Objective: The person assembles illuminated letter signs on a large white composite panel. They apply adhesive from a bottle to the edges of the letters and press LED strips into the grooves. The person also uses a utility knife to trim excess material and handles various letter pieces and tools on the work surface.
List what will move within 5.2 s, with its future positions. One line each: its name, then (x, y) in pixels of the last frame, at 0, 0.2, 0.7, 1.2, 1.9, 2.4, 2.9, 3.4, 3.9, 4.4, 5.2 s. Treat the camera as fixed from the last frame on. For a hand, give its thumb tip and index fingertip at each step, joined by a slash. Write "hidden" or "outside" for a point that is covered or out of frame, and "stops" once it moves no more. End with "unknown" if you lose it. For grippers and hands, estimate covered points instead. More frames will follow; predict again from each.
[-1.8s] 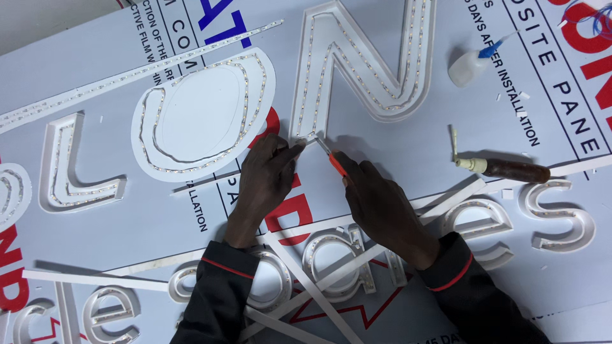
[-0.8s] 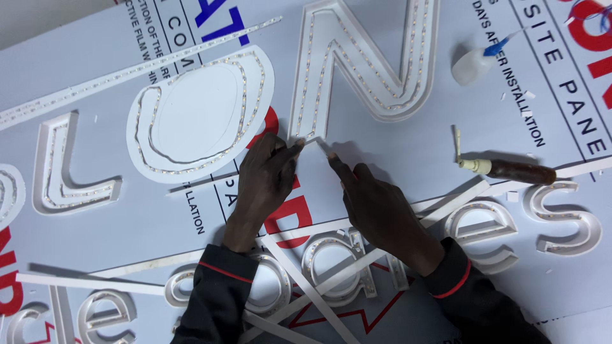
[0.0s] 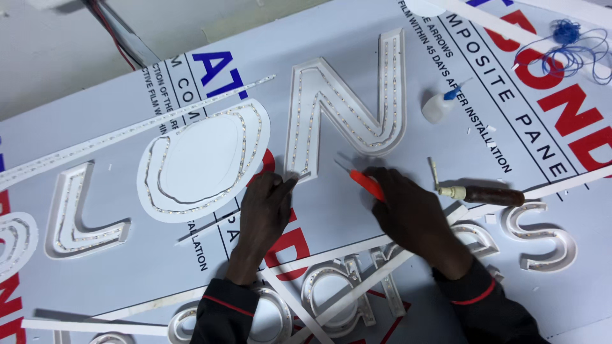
orange utility knife: (365, 183) (383, 198) (395, 196) (414, 201) stops
white glue bottle with blue nozzle: (439, 107) (439, 107) (439, 107) (439, 107) (346, 148) (356, 146) (345, 166) (345, 166) (344, 167) (342, 167) (327, 181)
short white edging strip: (225, 218) (226, 211) (228, 212) (224, 212) (226, 209) (227, 209) (228, 209) (228, 210) (228, 210) (228, 209) (213, 211)
left hand: (287, 193)/(295, 183) (290, 192)/(297, 183) (292, 190)/(298, 183) (293, 187)/(299, 177) (294, 188)/(301, 181) (295, 186)/(301, 183) (294, 187)/(301, 183) (293, 187)/(299, 184) (294, 186)/(300, 184) (292, 188)/(301, 184) (272, 184)/(280, 176)
right hand: (377, 204)/(364, 172) (400, 214)/(380, 187) (406, 206)/(390, 187) (445, 135)/(473, 107) (335, 152)/(340, 123) (348, 151)/(361, 142) (330, 167)/(342, 156) (331, 167)/(341, 157) (327, 170)/(340, 157) (327, 170)/(339, 159) (312, 187)/(318, 173)

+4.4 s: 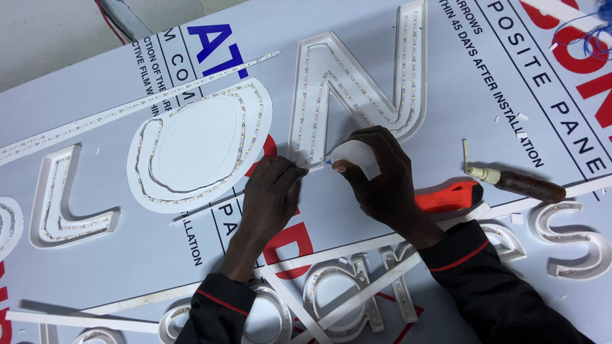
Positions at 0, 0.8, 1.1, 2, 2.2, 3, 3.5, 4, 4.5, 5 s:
white glue bottle with blue nozzle: (354, 157) (335, 172) (329, 177) (347, 168) (350, 168) (373, 156) (371, 155) (371, 153) (382, 130) (384, 121)
short white edging strip: (225, 200) (207, 202) (205, 202) (213, 202) (214, 202) (221, 197) stops
left hand: (296, 179)/(305, 175) (273, 174)/(282, 165) (272, 172)/(281, 164) (282, 181)/(293, 174) (285, 181)/(296, 175) (289, 181)/(303, 173) stops
right hand: (337, 160)/(350, 148) (318, 179)/(325, 163) (315, 185)/(319, 166) (329, 168)/(338, 160) (328, 168)/(341, 161) (353, 147)/(375, 141) (353, 146)/(375, 141) (354, 146)/(375, 141) (365, 137)/(393, 123) (367, 133)/(386, 117)

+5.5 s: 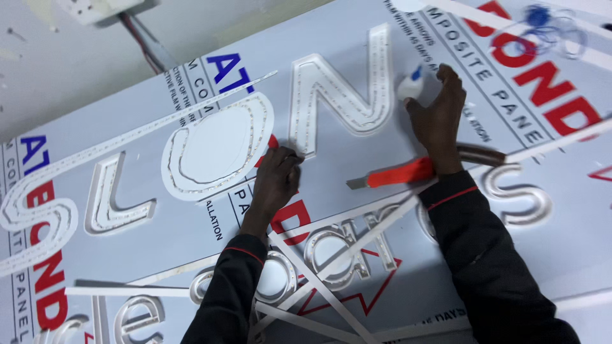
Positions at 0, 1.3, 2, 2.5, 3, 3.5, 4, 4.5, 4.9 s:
orange utility knife: (400, 174) (400, 174) (400, 174) (381, 176) (311, 187) (299, 190) stops
brown spray bottle: (477, 155) (335, 140) (345, 137) (462, 111) stops
short white edging strip: (239, 184) (226, 194) (222, 194) (217, 201) (220, 202) (212, 201) stops
left hand: (295, 166)/(302, 163) (292, 172)/(302, 164) (288, 166)/(290, 151) (284, 171)/(285, 159) (285, 173)/(284, 168) stops
right hand: (409, 99)/(440, 66) (311, 136)/(334, 147) (323, 130)/(339, 146) (392, 189)/(390, 166) (316, 204)/(308, 178) (303, 203)/(295, 180) (302, 202)/(294, 180) (300, 203)/(293, 183) (302, 199)/(298, 182)

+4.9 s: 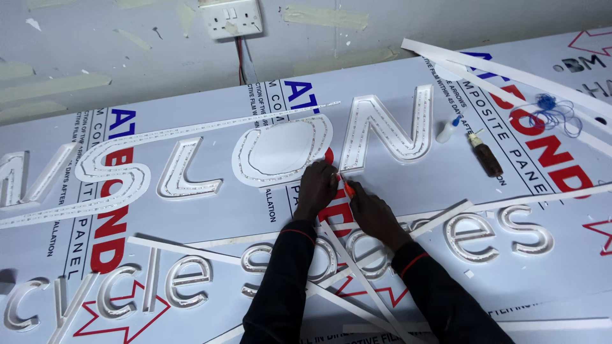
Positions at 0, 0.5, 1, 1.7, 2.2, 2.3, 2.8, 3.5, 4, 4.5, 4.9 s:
orange utility knife: (348, 188) (361, 188) (366, 185) (377, 180) (444, 191) (448, 203) stops
white glue bottle with blue nozzle: (447, 132) (447, 132) (447, 132) (447, 132) (447, 132) (447, 132) (421, 137) (370, 171) stops
short white edging strip: (287, 183) (282, 205) stops
left hand: (335, 175)/(336, 174) (339, 175)/(340, 171) (342, 176)/(341, 175) (342, 172)/(339, 176) (343, 171)/(340, 175) (342, 173)/(341, 175) (337, 176)/(335, 169) (330, 176)/(335, 166) (325, 171)/(333, 158) stops
right hand: (349, 199)/(346, 186) (365, 197)/(365, 179) (369, 195)/(371, 179) (375, 193)/(381, 177) (438, 200)/(447, 185) (446, 163)/(452, 153) (417, 141)/(419, 119) (363, 167)/(373, 164) stops

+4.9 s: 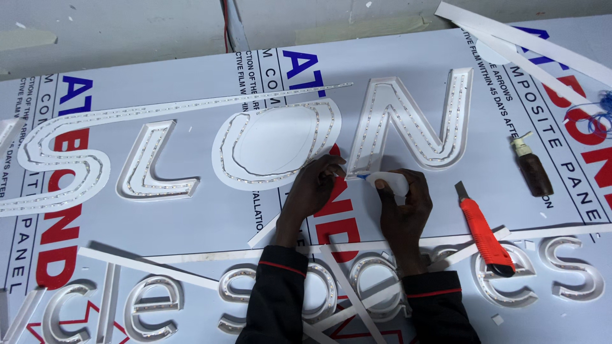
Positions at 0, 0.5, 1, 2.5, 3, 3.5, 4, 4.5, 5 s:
white glue bottle with blue nozzle: (388, 183) (415, 171) (393, 176) (383, 193) stops
brown spray bottle: (533, 171) (533, 171) (533, 171) (452, 253) (454, 250) (517, 315) (557, 309) (567, 314) outside
short white edging strip: (267, 229) (267, 229) (267, 229) (267, 229) (300, 230) (290, 325) (312, 224) (340, 221) (458, 263)
left hand: (329, 177)/(344, 161) (334, 184)/(344, 167) (334, 185)/(343, 169) (290, 150)/(302, 132) (286, 240)/(290, 221) outside/(254, 340) (303, 230)/(293, 206) (309, 232)/(313, 215) (450, 281)/(436, 248)
right hand: (381, 178)/(392, 175) (415, 168)/(426, 172) (385, 175)/(408, 169) (451, 269)/(454, 245) (452, 261)/(461, 240) (507, 318)/(519, 289) (548, 318)/(564, 298) (556, 322)/(561, 304) (597, 334)/outside

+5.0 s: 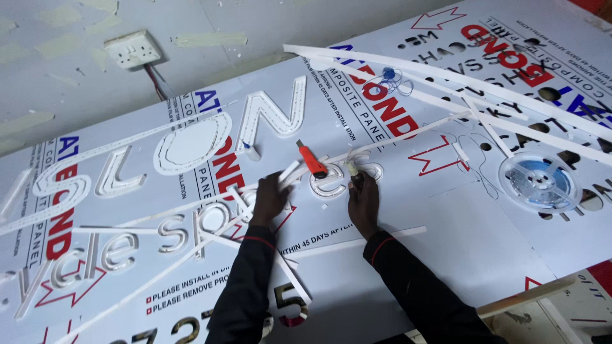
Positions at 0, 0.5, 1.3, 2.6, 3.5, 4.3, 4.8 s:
brown spray bottle: (357, 178) (354, 178) (350, 179) (326, 211) (342, 226) (335, 223) (333, 226)
short white edging strip: (288, 172) (296, 170) (262, 112) (227, 98) (202, 195) hidden hidden
medium white edging strip: (280, 263) (280, 263) (280, 263) (319, 204) (375, 223) stops
white edging strip offcut: (229, 243) (229, 243) (229, 243) (283, 205) (288, 231) stops
long white edging strip: (182, 260) (182, 260) (182, 260) (182, 260) (182, 260) (193, 244) (202, 240)
left hand: (292, 186)/(283, 171) (291, 183)/(290, 170) (268, 133)/(268, 126) (227, 135)/(235, 120) (239, 215)/(245, 205) (255, 212)/(254, 206) (277, 202)/(282, 188)
right hand: (351, 183)/(360, 172) (347, 182)/(357, 171) (343, 182)/(353, 176) (332, 210)/(321, 199) (344, 227)/(337, 221) (341, 223)/(331, 214) (340, 227)/(332, 215)

